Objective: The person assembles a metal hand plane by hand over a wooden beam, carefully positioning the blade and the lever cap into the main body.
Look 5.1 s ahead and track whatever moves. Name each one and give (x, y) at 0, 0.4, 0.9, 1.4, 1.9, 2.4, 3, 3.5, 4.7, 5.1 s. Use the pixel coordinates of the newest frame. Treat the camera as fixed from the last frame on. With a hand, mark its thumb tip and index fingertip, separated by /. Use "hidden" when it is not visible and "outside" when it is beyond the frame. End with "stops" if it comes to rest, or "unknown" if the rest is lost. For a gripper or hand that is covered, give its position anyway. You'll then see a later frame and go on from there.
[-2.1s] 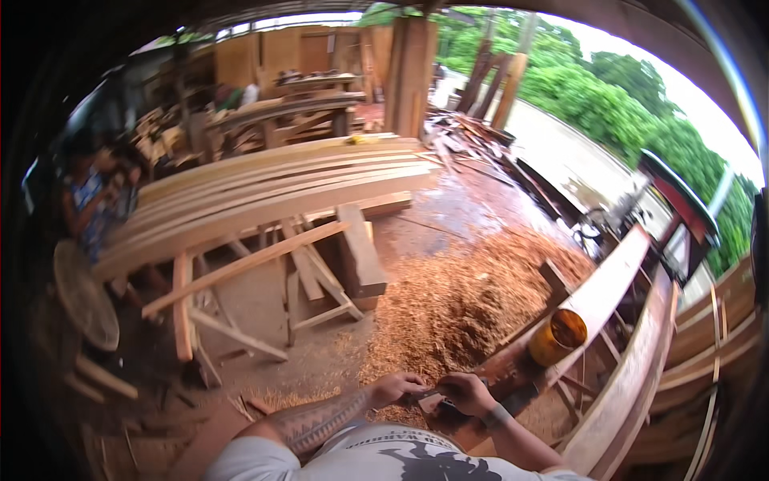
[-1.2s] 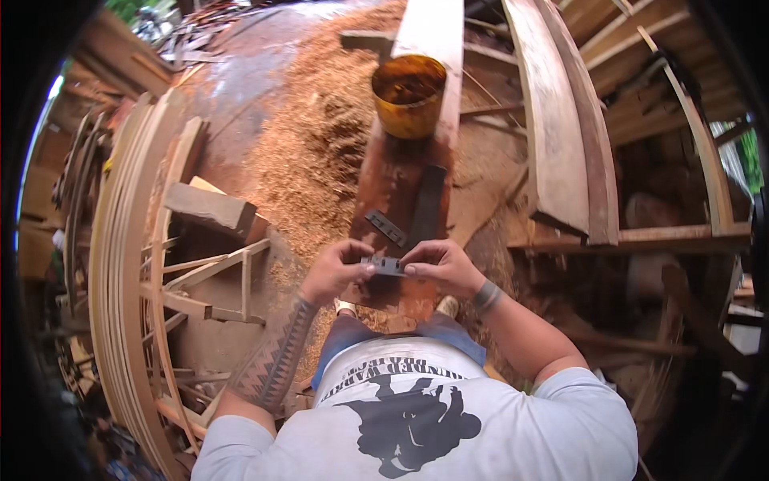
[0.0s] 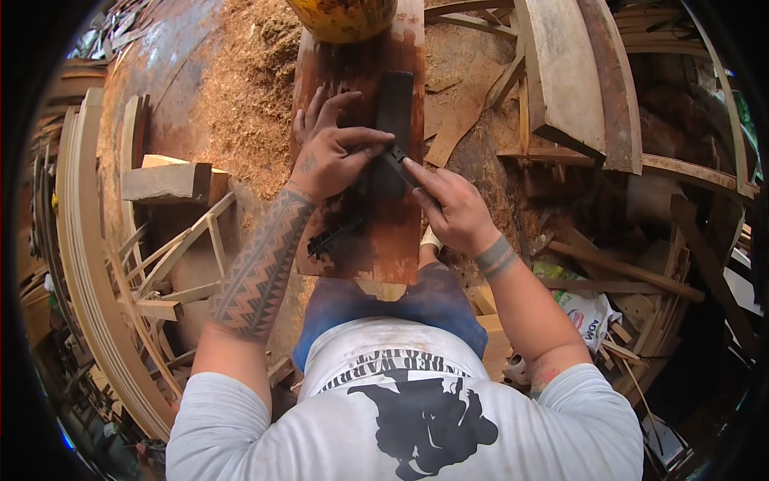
slotted metal plane blade: (400, 165) (402, 163) (402, 163) (385, 141) (380, 135) (381, 134) (383, 143) (388, 152) (403, 172) (388, 150)
left hand: (379, 150)/(386, 138) (383, 149)/(389, 139) (380, 150)/(385, 139) (363, 128)/(367, 118) (371, 135)/(365, 115) (374, 133)/(366, 111) (374, 165)/(376, 131) (377, 186)/(374, 136) (404, 213)/(397, 168) (386, 181)/(379, 141)
right hand: (418, 197)/(408, 162) (421, 197)/(408, 162) (426, 200)/(411, 163) (409, 170)/(392, 139) (402, 162)/(386, 138) (403, 172)/(397, 146) (390, 222)/(398, 161) (385, 228)/(395, 161) (411, 263)/(419, 196) (394, 234)/(404, 166)

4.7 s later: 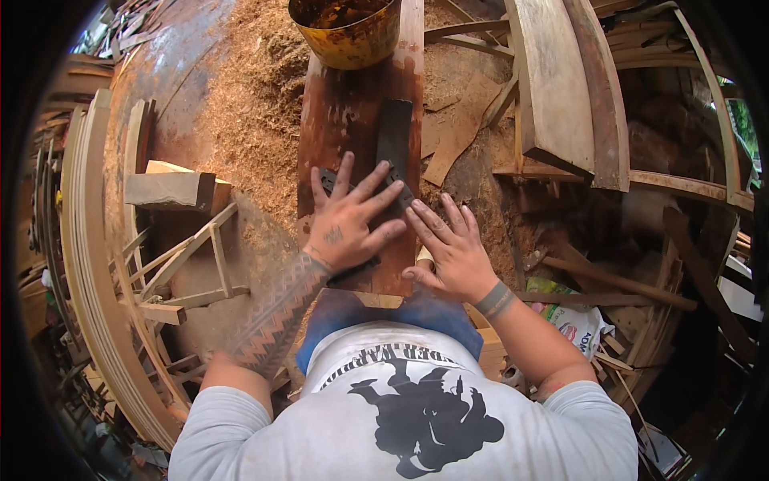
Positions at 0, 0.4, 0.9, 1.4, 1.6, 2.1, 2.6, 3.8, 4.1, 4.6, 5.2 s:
slotted metal plane blade: (401, 192) (387, 172) (378, 160) (379, 163) (395, 184) (397, 185) (382, 161) (377, 329) (391, 351) (412, 351) (425, 358)
left hand: (401, 231)/(396, 189) (386, 200)/(379, 163) (382, 195)/(371, 151) (383, 199)/(373, 154) (400, 226)/(390, 178) (403, 223)/(392, 179) (349, 164)/(371, 147) (351, 363)/(373, 315) (359, 417)/(385, 348) (350, 362)/(378, 346) (382, 381)/(392, 352)
right hand: (407, 276)/(416, 215) (392, 249)/(402, 187) (381, 243)/(392, 178) (378, 247)/(392, 180) (396, 269)/(408, 203) (403, 267)/(412, 202) (394, 231)/(395, 173) (459, 315)/(445, 316) (464, 316)/(454, 317) (463, 340)/(454, 332) (471, 345)/(457, 331)

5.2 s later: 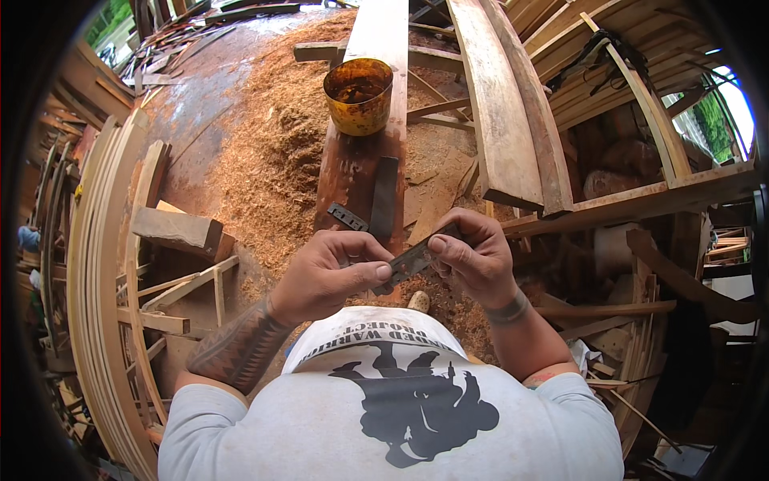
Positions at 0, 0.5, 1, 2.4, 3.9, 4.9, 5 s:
slotted metal plane blade: (411, 261) (412, 260) (420, 259) (389, 216) (391, 227) (388, 219) (388, 221)
left hand: (385, 272)/(390, 269) (385, 275)/(395, 263) (381, 284)/(391, 272) (384, 241)/(380, 207) (395, 256)/(383, 216) stops
right hand: (436, 241)/(429, 245) (442, 242)/(435, 237) (446, 247)/(438, 238) (401, 244)/(397, 214) (404, 252)/(397, 226) (397, 256)/(393, 220) (396, 257)/(392, 222)

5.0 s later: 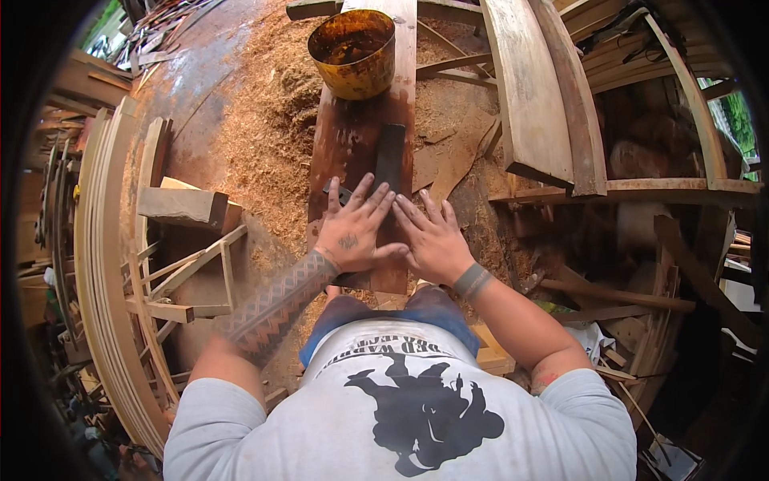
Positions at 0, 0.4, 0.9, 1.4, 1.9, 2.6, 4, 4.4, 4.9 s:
slotted metal plane blade: (394, 200) (392, 188) (390, 189) (393, 197) (390, 184) (393, 187) (378, 181) (381, 185) (380, 173)
right hand: (403, 242)/(399, 201) (399, 242)/(398, 193) (395, 244)/(396, 194) (398, 243)/(399, 193) (393, 244)/(397, 190) (400, 243)/(406, 193) (382, 244)/(391, 186) unknown

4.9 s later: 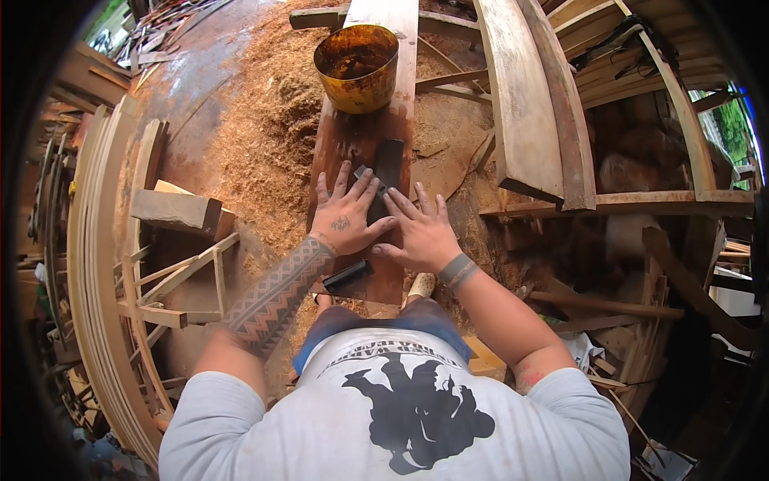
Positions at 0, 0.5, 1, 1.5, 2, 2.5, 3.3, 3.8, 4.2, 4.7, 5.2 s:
slotted metal plane blade: (379, 186) (381, 194) (391, 210) (385, 196) (390, 206) (389, 197) (384, 192) (386, 193) (391, 196) (388, 204) (378, 182)
right hand: (376, 252)/(391, 193) (377, 263)/(390, 205) (384, 267)/(399, 215) (381, 254)/(393, 200) (390, 262)/(397, 210) (388, 257)/(395, 202) (381, 258)/(393, 202) (381, 255)/(392, 199) (387, 253)/(398, 197) (384, 258)/(394, 205) (376, 243)/(388, 186)

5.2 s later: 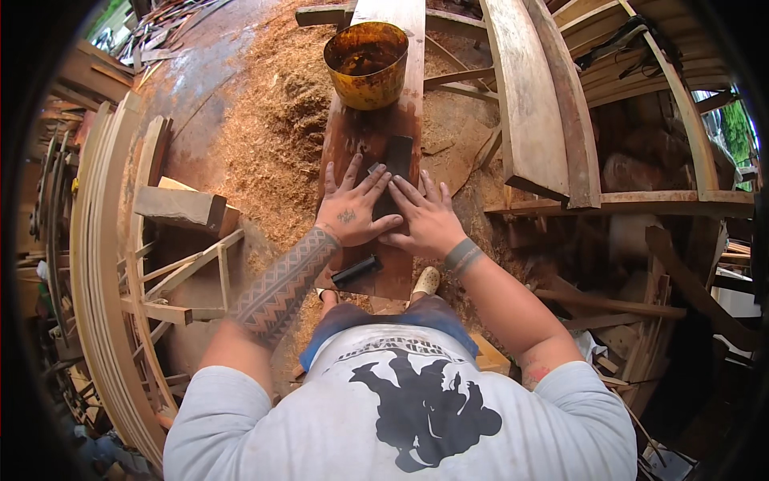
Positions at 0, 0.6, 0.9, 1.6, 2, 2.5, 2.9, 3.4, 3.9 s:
slotted metal plane blade: (387, 178) (383, 177) (383, 182) (384, 180) (391, 179) (398, 254) (405, 288) (418, 287) (428, 290)
left hand: (398, 221)/(385, 171) (399, 228)/(387, 178) (398, 231)/(386, 185) (367, 187)/(381, 166) (364, 185)/(372, 173) (384, 266)/(390, 252) (389, 347)/(404, 280) (389, 343)/(412, 285) (378, 314)/(388, 294)
right hand: (384, 239)/(397, 182) (390, 245)/(398, 190) (386, 251)/(397, 194) (386, 238)/(395, 189) (392, 220)/(403, 170) (413, 263)/(396, 265) (440, 272)/(423, 285) (453, 269)/(438, 280) (467, 270)/(455, 294)

